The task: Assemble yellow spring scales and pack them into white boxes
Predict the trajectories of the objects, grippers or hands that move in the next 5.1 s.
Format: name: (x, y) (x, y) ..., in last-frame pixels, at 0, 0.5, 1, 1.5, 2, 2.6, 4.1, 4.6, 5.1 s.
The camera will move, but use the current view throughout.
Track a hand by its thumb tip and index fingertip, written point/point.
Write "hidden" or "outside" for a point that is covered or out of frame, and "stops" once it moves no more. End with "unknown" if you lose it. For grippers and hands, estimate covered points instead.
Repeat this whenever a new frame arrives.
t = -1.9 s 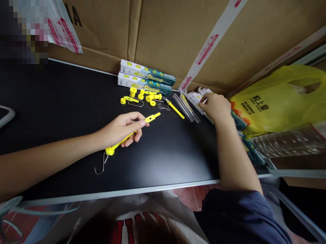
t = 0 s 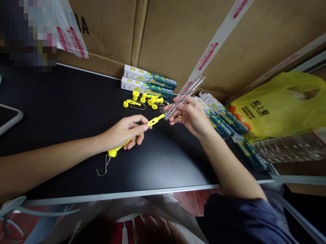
yellow scale rod with metal hook: (135, 135) (135, 135) (136, 135) (137, 136) (141, 137) (171, 119) (187, 112) stops
clear plastic tube: (184, 98) (186, 97) (184, 99) (182, 103) (177, 114) (186, 112) (219, 96) (214, 96) (194, 107)
left hand: (150, 127)/(147, 130) (149, 127)/(148, 130) (152, 132)/(149, 134) (152, 133)/(149, 133) (151, 128)/(152, 122) (150, 131)/(149, 129) (153, 131)/(150, 136) (152, 135)/(154, 140) (148, 132)/(146, 138)
right hand: (175, 106)/(176, 101) (178, 101)/(180, 99) (176, 104)/(176, 101) (173, 111)/(172, 106) (167, 122)/(162, 117) (164, 122)/(165, 117) (181, 113)/(183, 106) (184, 108)/(185, 105) (171, 121)/(172, 115)

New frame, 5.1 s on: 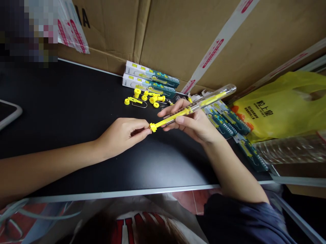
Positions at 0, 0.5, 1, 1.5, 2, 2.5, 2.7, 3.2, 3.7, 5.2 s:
yellow scale rod with metal hook: (188, 110) (193, 116) (192, 115) (186, 115) (181, 112) (182, 112) (180, 112) (176, 120) (158, 100) (148, 100)
clear plastic tube: (199, 106) (192, 115) (191, 115) (186, 115) (181, 112) (182, 112) (180, 112) (176, 120) (158, 100) (149, 100)
left hand: (150, 131)/(147, 136) (149, 131)/(147, 137) (148, 132)/(147, 138) (146, 133)/(145, 139) (149, 135)/(148, 139) (154, 131)/(152, 137) (154, 132)/(152, 139) (156, 127)/(143, 139) (134, 100)/(127, 110) (123, 94)/(118, 105)
right hand: (174, 119)/(175, 114) (164, 132)/(165, 120) (162, 133)/(164, 121) (160, 134)/(161, 123) (161, 134)/(159, 124) (163, 129)/(160, 120) (162, 130)/(159, 120) (150, 136)/(150, 123) (169, 110)/(166, 105) (177, 108)/(182, 103)

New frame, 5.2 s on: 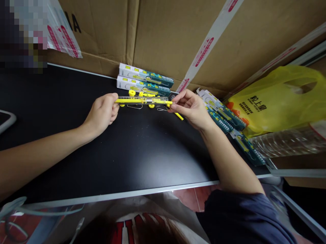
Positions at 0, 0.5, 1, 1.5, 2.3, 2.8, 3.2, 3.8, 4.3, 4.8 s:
yellow cylindrical end cap: (156, 99) (156, 99) (156, 99) (156, 99) (156, 99) (169, 99) (180, 100) (183, 100) (180, 103) (180, 104)
right hand: (170, 107)/(176, 103) (170, 107)/(173, 101) (170, 107)/(174, 104) (177, 102)/(179, 94) (164, 104)/(163, 100) (163, 102)/(164, 98) (177, 108)/(185, 101) (181, 108)/(187, 101) (178, 110)/(184, 102) (180, 107)/(183, 106)

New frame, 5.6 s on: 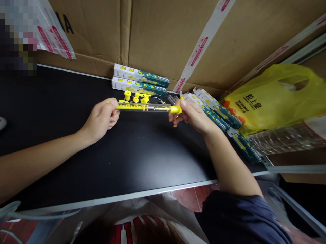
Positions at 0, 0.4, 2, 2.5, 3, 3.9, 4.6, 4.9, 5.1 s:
yellow scale rod with metal hook: (143, 107) (145, 110) (142, 110) (137, 112) (138, 111) (135, 111) (135, 106) (135, 105) (127, 92)
clear plastic tube: (144, 107) (145, 110) (143, 110) (137, 112) (138, 111) (135, 111) (136, 106) (135, 105) (127, 92)
yellow cylindrical end cap: (176, 109) (175, 112) (169, 112) (161, 118) (162, 116) (158, 118) (161, 111) (160, 109) (152, 88)
left hand: (117, 104)/(112, 113) (119, 104)/(113, 115) (125, 108)/(124, 111) (127, 109)/(123, 107) (123, 105)/(122, 104) (124, 107)/(119, 105) (122, 100)/(117, 103) (122, 98)/(116, 103) (115, 86)/(105, 101)
right hand: (180, 101)/(175, 115) (182, 98)/(179, 120) (172, 104)/(170, 117) (161, 111)/(162, 123) (165, 109)/(164, 122) (161, 113)/(162, 124) (167, 109)/(170, 116) (168, 108)/(169, 116) (161, 102)/(163, 106)

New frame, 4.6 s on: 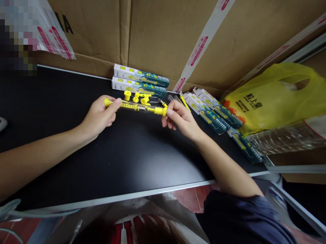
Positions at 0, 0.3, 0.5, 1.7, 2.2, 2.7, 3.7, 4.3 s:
yellow scale rod with metal hook: (135, 106) (135, 105) (126, 93) (132, 102) (134, 105) stops
clear plastic tube: (135, 106) (135, 105) (127, 93) (133, 102) (134, 105) stops
yellow cylindrical end cap: (160, 111) (160, 109) (152, 88) (159, 105) (160, 109) stops
small round yellow nut: (147, 106) (147, 106) (147, 106) (170, 106) (170, 110) (168, 110) stops
left hand: (122, 100)/(117, 104) (122, 99)/(116, 103) (115, 86)/(105, 101) (119, 97)/(111, 99) (119, 100)/(113, 101) (120, 100)/(113, 101) stops
right hand: (167, 109)/(170, 116) (168, 108)/(169, 116) (161, 102)/(163, 106) (168, 110)/(173, 106) (168, 114)/(173, 108) (165, 116)/(172, 110) (167, 108)/(168, 118) (167, 107)/(167, 120)

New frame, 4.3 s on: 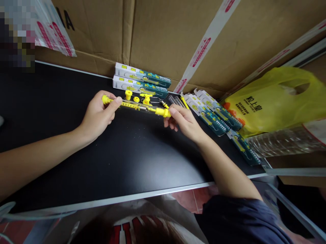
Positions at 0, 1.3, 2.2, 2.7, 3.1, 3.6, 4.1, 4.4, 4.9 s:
left hand: (123, 100)/(114, 101) (124, 100)/(114, 101) (123, 100)/(114, 100) (125, 101)/(115, 101) (126, 101)/(115, 101) (125, 100)/(114, 101) (125, 105)/(117, 108) (127, 106)/(118, 108) (126, 103)/(110, 95)
right hand: (169, 108)/(168, 120) (171, 106)/(168, 120) (168, 113)/(170, 114) (171, 109)/(168, 117) (169, 109)/(169, 123) (167, 113)/(169, 116) (168, 113)/(169, 117) (170, 112)/(170, 119) (166, 113)/(167, 120)

